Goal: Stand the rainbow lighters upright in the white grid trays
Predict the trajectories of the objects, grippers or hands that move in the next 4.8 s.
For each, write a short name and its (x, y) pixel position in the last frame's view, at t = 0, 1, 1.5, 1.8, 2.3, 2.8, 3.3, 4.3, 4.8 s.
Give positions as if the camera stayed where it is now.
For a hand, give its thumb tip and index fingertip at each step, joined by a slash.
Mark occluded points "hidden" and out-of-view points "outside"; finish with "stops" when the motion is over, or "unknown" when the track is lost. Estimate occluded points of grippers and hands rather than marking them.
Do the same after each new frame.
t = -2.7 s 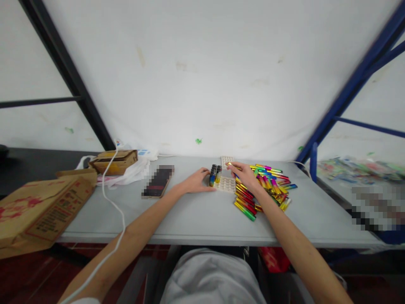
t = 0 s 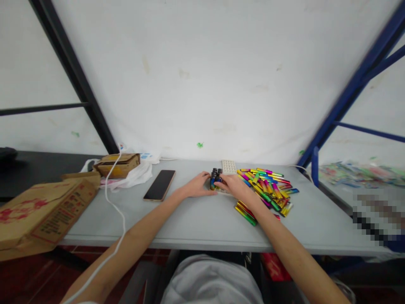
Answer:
green and gold lighter: hidden (252, 170) (239, 165) (244, 161) (243, 159) (227, 161) (219, 175) (220, 182) (220, 182)
right hand: (215, 184)/(219, 183) (254, 176)/(252, 170) (234, 170)/(235, 169) (240, 160)/(237, 174) (236, 162)/(232, 175) (224, 174)/(225, 178) (222, 181)/(222, 180) (252, 169)/(254, 170) (246, 173)/(247, 173)

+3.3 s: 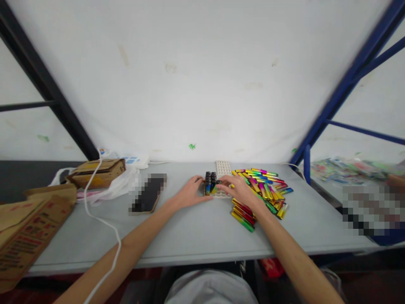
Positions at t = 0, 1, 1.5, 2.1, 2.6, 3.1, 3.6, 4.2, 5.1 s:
green and gold lighter: (214, 187) (214, 196) stops
red and gold lighter: hidden (251, 172) (247, 173) (237, 172) (237, 176) (223, 180) (218, 182) stops
magenta and gold lighter: hidden hidden hidden hidden hidden hidden hidden (249, 172) (236, 172)
left hand: (212, 198)/(209, 184) (212, 198)/(209, 182) (212, 198)/(209, 182) (207, 201)/(207, 184) (207, 201)/(207, 184) (207, 202)/(207, 184) (207, 202)/(207, 184) (206, 201)/(207, 183) (209, 201)/(207, 174)
right hand: (217, 187)/(217, 185) (247, 170)/(249, 171) (241, 175)/(242, 175) (231, 169)/(233, 178) (230, 172)/(234, 182) (218, 180)/(223, 187) (216, 183)/(217, 184) (248, 175)/(248, 175) (235, 167)/(237, 174)

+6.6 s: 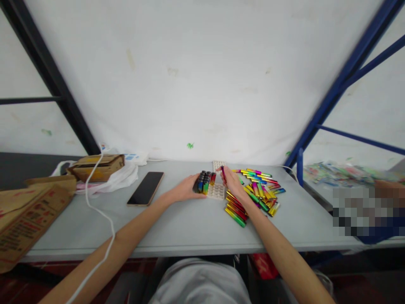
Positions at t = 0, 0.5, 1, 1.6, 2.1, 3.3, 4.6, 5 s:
magenta and gold lighter: (223, 175) (215, 178) (212, 182) (212, 181) (212, 181) (212, 181) hidden hidden
green and gold lighter: hidden hidden hidden (245, 172) (242, 171) (229, 174) (213, 181) (212, 183)
right hand: (224, 167)/(216, 171) (216, 176)/(216, 176) (214, 179)/(219, 185) (247, 174)/(247, 171) (240, 171)/(240, 173) (224, 172)/(229, 180) (214, 180)/(221, 186) (238, 177)/(240, 177)

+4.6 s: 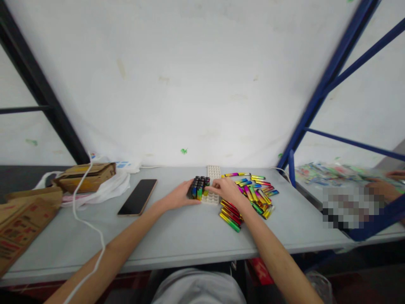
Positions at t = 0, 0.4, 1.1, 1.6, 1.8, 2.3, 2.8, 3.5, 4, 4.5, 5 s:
magenta and gold lighter: hidden (235, 177) (230, 173) (227, 176) (223, 176) (225, 179) (215, 180) (206, 191) stops
magenta and gold lighter: hidden hidden hidden hidden hidden hidden hidden hidden (229, 175) (230, 166) (225, 173)
right hand: (208, 186)/(215, 191) (232, 181)/(235, 181) (230, 169)/(229, 175) (226, 169)/(222, 178) (222, 170)/(217, 176) (219, 176)/(223, 185) (211, 181)/(215, 188) (204, 194)/(211, 198) (233, 175)/(229, 172) (232, 165)/(230, 166) (221, 177)/(221, 170)

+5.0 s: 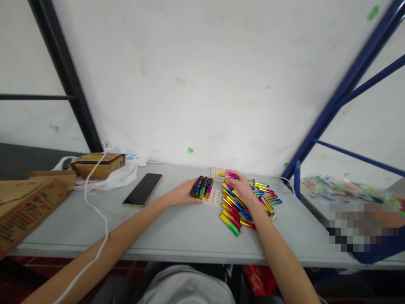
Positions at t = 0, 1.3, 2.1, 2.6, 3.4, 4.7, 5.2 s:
magenta and gold lighter: (228, 175) (226, 182) (211, 189) (208, 191) stops
silver and gold lighter: hidden (247, 179) (247, 179) (247, 179) (246, 179) (224, 179) (226, 182)
right hand: (225, 178)/(225, 172) (226, 171)/(226, 186) (207, 192)/(213, 191) (204, 196)/(213, 199) (244, 178)/(244, 179) (228, 175)/(223, 174) (228, 173)/(220, 178)

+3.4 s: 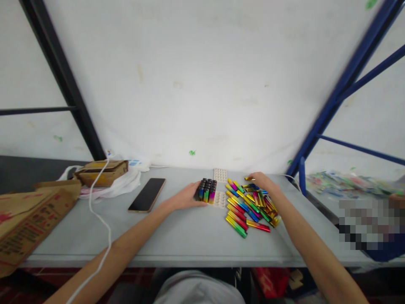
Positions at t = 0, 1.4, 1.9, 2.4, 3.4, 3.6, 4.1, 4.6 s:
silver and gold lighter: (250, 178) (228, 180) (231, 183) (234, 183) (222, 185) (220, 187) stops
right hand: (249, 178)/(249, 178) (232, 176)/(227, 175) (231, 174)/(224, 179) (232, 174)/(235, 187) (223, 181)/(222, 181) (218, 186)/(219, 185) (236, 181)/(234, 178) (238, 188)/(238, 183)

